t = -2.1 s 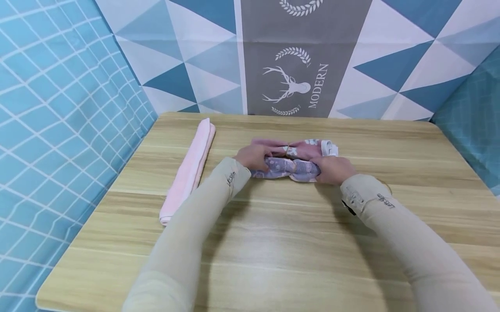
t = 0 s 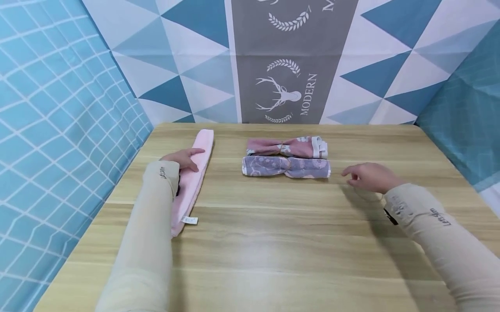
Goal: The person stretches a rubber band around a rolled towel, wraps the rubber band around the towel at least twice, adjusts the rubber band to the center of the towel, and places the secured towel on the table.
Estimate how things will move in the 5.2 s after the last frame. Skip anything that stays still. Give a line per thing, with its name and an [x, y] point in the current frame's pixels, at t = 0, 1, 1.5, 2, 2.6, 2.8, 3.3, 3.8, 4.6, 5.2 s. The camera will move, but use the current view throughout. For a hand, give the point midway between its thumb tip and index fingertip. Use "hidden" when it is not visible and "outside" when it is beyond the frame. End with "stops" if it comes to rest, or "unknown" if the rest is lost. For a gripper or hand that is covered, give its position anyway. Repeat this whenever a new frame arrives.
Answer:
light pink rolled towel: [193, 179] [215, 154] [236, 156] [257, 169] [271, 184] [272, 185] [269, 180] stops
thin tan rubber band: hidden [366, 189] [362, 181] [348, 151] [335, 146] [326, 148] [305, 137] [303, 144] [302, 137] [291, 147]
left hand: [195, 160] [222, 132] [241, 141] [262, 163] [277, 182] [280, 185] [280, 170] [285, 170] [281, 164] [281, 164]
right hand: [345, 180] [375, 187] [370, 164] [351, 135] [332, 130] [325, 133] [315, 139] [306, 148] [310, 153] [294, 154]

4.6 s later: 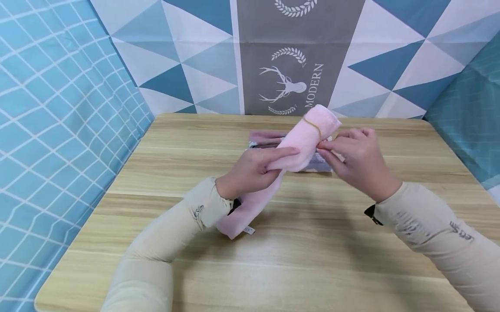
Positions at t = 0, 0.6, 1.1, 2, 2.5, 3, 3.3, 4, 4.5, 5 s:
light pink rolled towel: [275, 172] [272, 174] [274, 165] [272, 171] [270, 173] [272, 173] [277, 179] [281, 185] [282, 185] [284, 194]
thin tan rubber band: [313, 127] [296, 140] [293, 135] [292, 137] [292, 139] [292, 142] [295, 152] [303, 150] [298, 144] [301, 142]
left hand: [285, 158] [285, 158] [280, 151] [286, 151] [283, 146] [285, 147] [292, 148] [295, 150] [288, 143] [295, 153]
right hand: [315, 147] [299, 147] [308, 149] [302, 149] [302, 155] [295, 161] [298, 160] [311, 159] [306, 158] [312, 147]

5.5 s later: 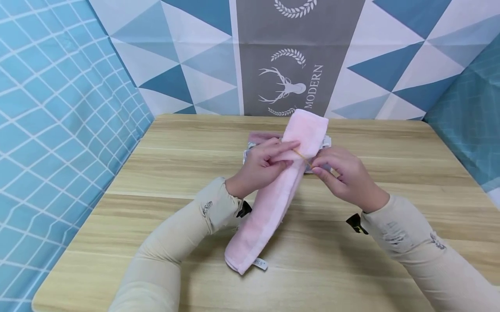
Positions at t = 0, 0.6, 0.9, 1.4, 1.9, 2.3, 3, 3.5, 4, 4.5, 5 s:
light pink rolled towel: [278, 191] [264, 179] [261, 177] [256, 175] [254, 173] [255, 174] [257, 180] [264, 185] [267, 193] [266, 196] [266, 197]
thin tan rubber band: [301, 156] [298, 143] [297, 154] [288, 154] [291, 149] [298, 139] [299, 145] [302, 152] [310, 163] [315, 161] [307, 176]
left hand: [290, 153] [280, 138] [276, 133] [270, 130] [270, 129] [270, 132] [276, 138] [285, 144] [295, 157] [301, 156] [287, 170]
right hand: [311, 170] [332, 167] [310, 174] [306, 186] [316, 174] [348, 151] [328, 151] [311, 161] [304, 167] [313, 161] [315, 168]

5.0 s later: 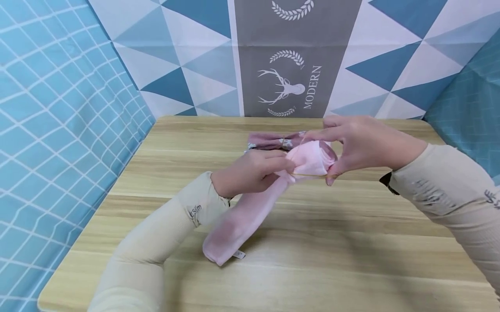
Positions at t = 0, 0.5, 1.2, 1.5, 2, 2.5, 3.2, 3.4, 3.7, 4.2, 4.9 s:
light pink rolled towel: [264, 196] [268, 194] [272, 194] [270, 189] [268, 184] [264, 179] [258, 179] [257, 180] [255, 184] [257, 181] [261, 184]
thin tan rubber band: [305, 174] [296, 167] [301, 155] [299, 145] [295, 140] [295, 146] [290, 143] [287, 143] [286, 152] [290, 146] [294, 147]
left hand: [285, 169] [274, 158] [286, 160] [287, 150] [283, 140] [276, 134] [271, 134] [269, 134] [270, 140] [272, 139] [277, 142]
right hand: [312, 166] [304, 168] [298, 165] [298, 153] [300, 151] [310, 171] [321, 156] [303, 162] [301, 179] [329, 157] [315, 152]

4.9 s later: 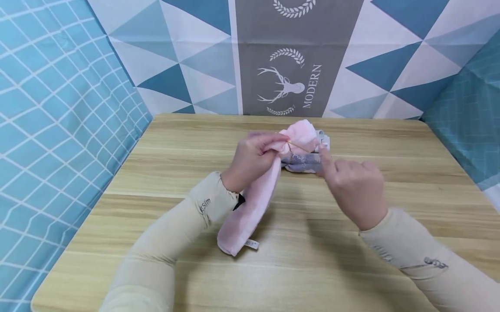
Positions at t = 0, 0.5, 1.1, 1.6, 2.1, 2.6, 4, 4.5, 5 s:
light pink rolled towel: [262, 185] [269, 193] [261, 198] [263, 198] [260, 198] [257, 198] [277, 196] [281, 187] [281, 169]
thin tan rubber band: [295, 148] [293, 157] [300, 165] [305, 166] [304, 161] [296, 168] [299, 161] [292, 140] [280, 117]
left hand: [278, 143] [282, 150] [288, 164] [298, 164] [298, 167] [287, 171] [287, 155] [284, 141] [273, 122]
right hand: [317, 153] [287, 169] [300, 171] [301, 167] [304, 167] [308, 171] [298, 156] [299, 145] [286, 162]

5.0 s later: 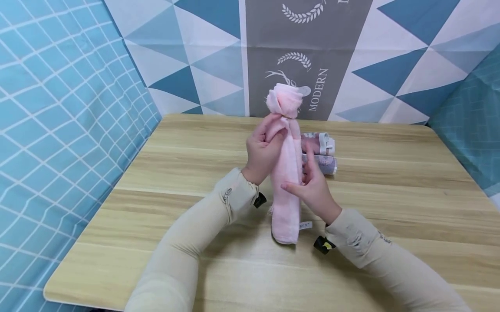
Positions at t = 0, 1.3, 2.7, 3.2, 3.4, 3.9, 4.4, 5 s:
light pink rolled towel: [287, 168] [312, 174] [313, 184] [315, 185] [313, 184] [311, 186] [309, 182] [313, 185]
thin tan rubber band: [287, 118] [278, 156] [284, 164] [285, 165] [285, 163] [288, 165] [293, 160] [297, 166]
left hand: [280, 122] [265, 151] [273, 152] [277, 150] [279, 149] [283, 151] [273, 141] [291, 158]
right hand: [291, 162] [316, 173] [283, 158] [287, 154] [288, 155] [293, 165] [294, 169] [302, 160]

